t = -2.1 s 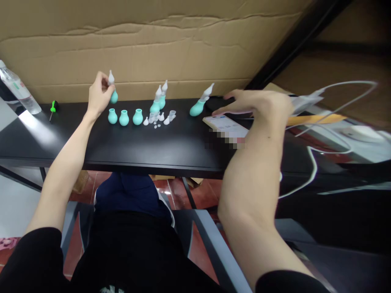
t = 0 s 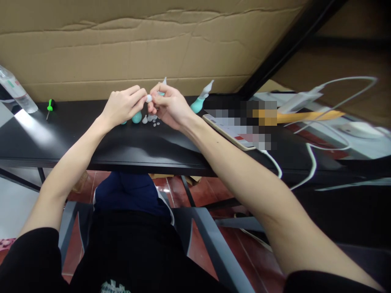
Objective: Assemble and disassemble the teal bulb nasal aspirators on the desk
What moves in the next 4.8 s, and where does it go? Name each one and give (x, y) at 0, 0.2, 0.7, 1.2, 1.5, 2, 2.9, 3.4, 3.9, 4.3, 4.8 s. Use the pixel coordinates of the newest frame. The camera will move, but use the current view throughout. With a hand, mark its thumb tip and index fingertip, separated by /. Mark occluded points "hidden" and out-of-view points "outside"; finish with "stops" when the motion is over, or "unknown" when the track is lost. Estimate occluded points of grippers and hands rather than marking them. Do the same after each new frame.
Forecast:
white pointed aspirator tip: (148, 98) (149, 95) (153, 91) (183, 103) (179, 117) (176, 121) hidden hidden hidden hidden hidden
clear aspirator chamber: hidden hidden hidden hidden hidden hidden hidden (133, 96) (131, 96) (135, 100) (139, 106)
left hand: (144, 98)/(142, 103) (144, 97)/(142, 102) (143, 97)/(143, 100) (142, 104)/(147, 102) (142, 106)/(149, 104) (144, 110)/(150, 109) (145, 94)/(141, 95) (133, 82)/(138, 91) (128, 80)/(139, 88) (139, 105)/(148, 88) (129, 95)/(141, 85)
right hand: (139, 94)/(150, 95) (137, 89)/(145, 95) (142, 87)/(147, 90) (186, 102)/(181, 102) (176, 118)/(178, 117) (168, 115)/(175, 113) (140, 122)/(146, 120) (144, 126)/(149, 126) unknown

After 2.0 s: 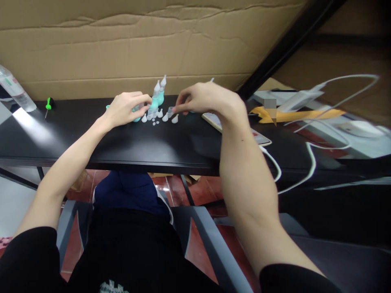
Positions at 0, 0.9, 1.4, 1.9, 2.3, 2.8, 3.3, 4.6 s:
teal aspirator bulb: hidden (125, 100) (125, 100) (125, 100) (128, 103) (132, 107) (132, 106) hidden
clear aspirator chamber: hidden hidden (132, 95) (130, 94) (134, 99) (138, 105) (139, 105) (138, 102)
left hand: (144, 108)/(149, 107) (144, 92)/(141, 93) (132, 80)/(138, 89) (127, 77)/(138, 86) (138, 103)/(148, 86) (127, 93)/(140, 83) (127, 94)/(139, 80) (129, 90)/(138, 80)
right hand: (168, 113)/(174, 111) (139, 121)/(146, 119) (143, 125)/(149, 125) unknown

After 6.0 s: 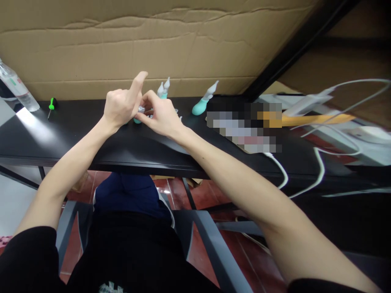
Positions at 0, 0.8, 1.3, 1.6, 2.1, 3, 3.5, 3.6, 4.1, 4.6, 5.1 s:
teal aspirator bulb: hidden (112, 95) (95, 95) (98, 103) (108, 108) stops
clear aspirator chamber: (141, 110) (163, 89) (188, 113) (184, 117) stops
teal aspirator bulb with clear chamber: (156, 107) (156, 107) (156, 107) (156, 107) (156, 107) (154, 105) (127, 98) (125, 96) (123, 91) (127, 97) (131, 98)
white pointed aspirator tip: (161, 89) (161, 89) (161, 89) (161, 89) (161, 89) (158, 88) (146, 73) (150, 72) (140, 87) (140, 93) (139, 91)
left hand: (138, 90)/(140, 83) (108, 49)/(118, 58) (96, 80)/(94, 77) (100, 99)/(96, 87) (108, 108)/(110, 90) (111, 90)/(110, 85) (144, 100)/(138, 98) (139, 96)/(134, 96) (144, 89)/(137, 95) (138, 96)/(135, 100) (135, 99)/(134, 94)
right hand: (130, 114)/(134, 110) (153, 90)/(157, 90) (187, 115)/(185, 117) (183, 121)/(183, 120) (186, 104)/(178, 103) (154, 86)/(153, 88) (132, 69)/(139, 79) (137, 63)/(147, 78) (134, 80)/(145, 88) (133, 90)/(142, 94) (136, 85)/(146, 92)

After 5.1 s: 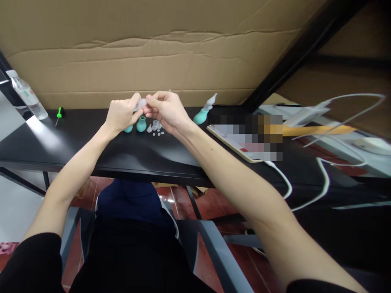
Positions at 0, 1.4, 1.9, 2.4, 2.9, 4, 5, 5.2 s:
white pointed aspirator tip: (144, 103) (144, 99) (146, 99) (166, 135) (167, 138) stops
left hand: (139, 108)/(138, 103) (144, 95)/(137, 110) (145, 97)/(136, 110) (147, 101)/(137, 112) (149, 105)/(139, 114) (152, 110)/(140, 117) (151, 101)/(140, 110) (150, 102)/(140, 111)
right hand: (140, 96)/(149, 102) (131, 94)/(139, 98) (135, 90)/(144, 99) (159, 139)/(166, 135) (169, 137)/(168, 137) (141, 115)/(143, 113) (162, 132)/(157, 135) (162, 133)/(158, 135)

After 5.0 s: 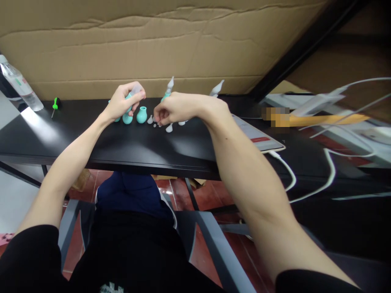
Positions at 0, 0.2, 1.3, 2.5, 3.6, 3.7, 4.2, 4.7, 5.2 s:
teal aspirator bulb with clear chamber: (130, 97) (130, 97) (134, 103) (126, 90) (142, 100) (141, 100) (138, 102) stops
left hand: (151, 89)/(140, 100) (150, 91)/(140, 100) (149, 103)/(140, 110) (142, 84)/(139, 94) (146, 108)/(151, 86) (146, 106)/(149, 85) (142, 107)/(139, 105) (141, 107)/(138, 108) (144, 108)/(141, 108)
right hand: (162, 123)/(157, 126) (162, 124)/(158, 127) (156, 131)/(152, 135) (152, 127)/(146, 131) (135, 101)/(137, 96) (134, 108)/(134, 93) (143, 103)/(138, 98) (141, 101)/(139, 99) (146, 97)/(141, 100)

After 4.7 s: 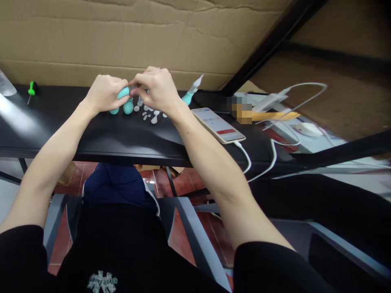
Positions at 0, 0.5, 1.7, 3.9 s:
teal aspirator bulb with clear chamber: (123, 93) (125, 94) (118, 85) (115, 82)
left hand: (127, 98)/(124, 100) (130, 100)/(127, 100) (124, 89)/(126, 90) (120, 74)/(113, 81)
right hand: (127, 92)/(125, 90) (132, 88)/(127, 91) (138, 96)/(139, 102) (148, 98)/(151, 98)

